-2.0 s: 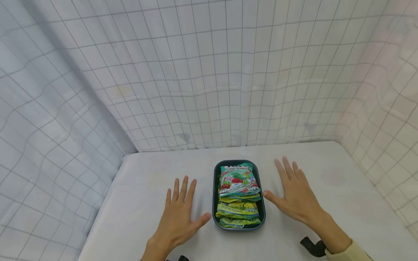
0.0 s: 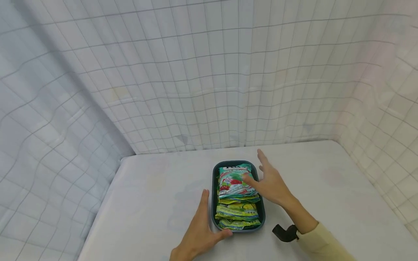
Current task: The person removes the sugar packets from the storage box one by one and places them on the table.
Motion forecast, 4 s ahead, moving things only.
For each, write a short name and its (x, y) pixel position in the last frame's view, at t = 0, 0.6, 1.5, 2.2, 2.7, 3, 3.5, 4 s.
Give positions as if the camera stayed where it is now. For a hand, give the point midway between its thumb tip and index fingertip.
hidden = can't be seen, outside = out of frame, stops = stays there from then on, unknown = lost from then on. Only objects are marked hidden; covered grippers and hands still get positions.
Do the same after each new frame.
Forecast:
left hand: (212, 207) (212, 205) (218, 204) (221, 206) (221, 206) unknown
right hand: (244, 162) (238, 165) (231, 172) (236, 172) (236, 173) (234, 174) (231, 175) (230, 176)

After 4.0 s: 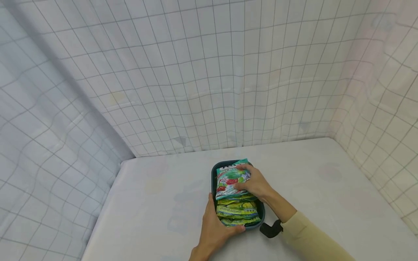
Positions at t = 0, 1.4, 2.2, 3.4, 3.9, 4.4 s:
teal Fox's candy packet: (233, 178) (244, 169) (258, 165) (275, 171) (274, 175) (273, 175)
right hand: (228, 176) (243, 165) (260, 162) (277, 168) (274, 172) (274, 174)

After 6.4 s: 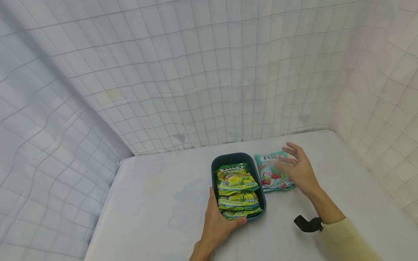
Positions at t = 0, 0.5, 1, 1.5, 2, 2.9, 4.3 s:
right hand: (274, 152) (262, 154) (254, 154) (244, 155) (237, 160) (231, 168) (232, 170)

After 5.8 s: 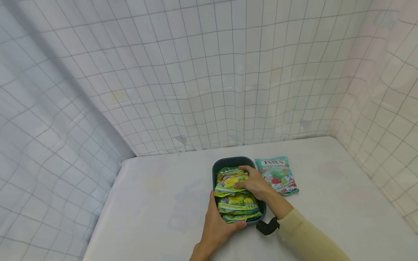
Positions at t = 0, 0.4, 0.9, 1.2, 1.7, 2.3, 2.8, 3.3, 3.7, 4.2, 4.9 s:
green and yellow Fox's candy packet: (234, 181) (234, 180) (237, 177) (241, 173) (247, 168) (258, 165) (271, 163) (284, 160) (295, 161) (304, 161) (311, 163)
right hand: (229, 176) (231, 175) (235, 170) (239, 168) (247, 162) (258, 161) (270, 158) (285, 156) (296, 157) (305, 158) (312, 160)

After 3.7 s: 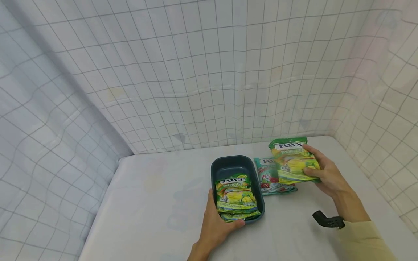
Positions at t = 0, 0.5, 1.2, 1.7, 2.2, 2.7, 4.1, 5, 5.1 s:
green and yellow Fox's candy packet: (294, 160) (303, 160) (311, 163) (313, 167) (312, 169) (311, 169) (310, 171) stops
right hand: (295, 157) (305, 157) (311, 160) (313, 162) (311, 164) (310, 165) (311, 164) (314, 159) (313, 158)

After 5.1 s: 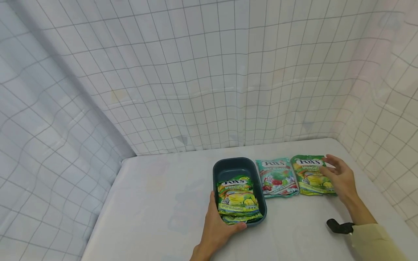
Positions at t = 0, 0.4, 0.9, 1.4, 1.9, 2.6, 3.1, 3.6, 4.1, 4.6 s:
right hand: (316, 160) (311, 158) (304, 158) (297, 156) (290, 156) (277, 157) (273, 158) (260, 160) (250, 162) (242, 167)

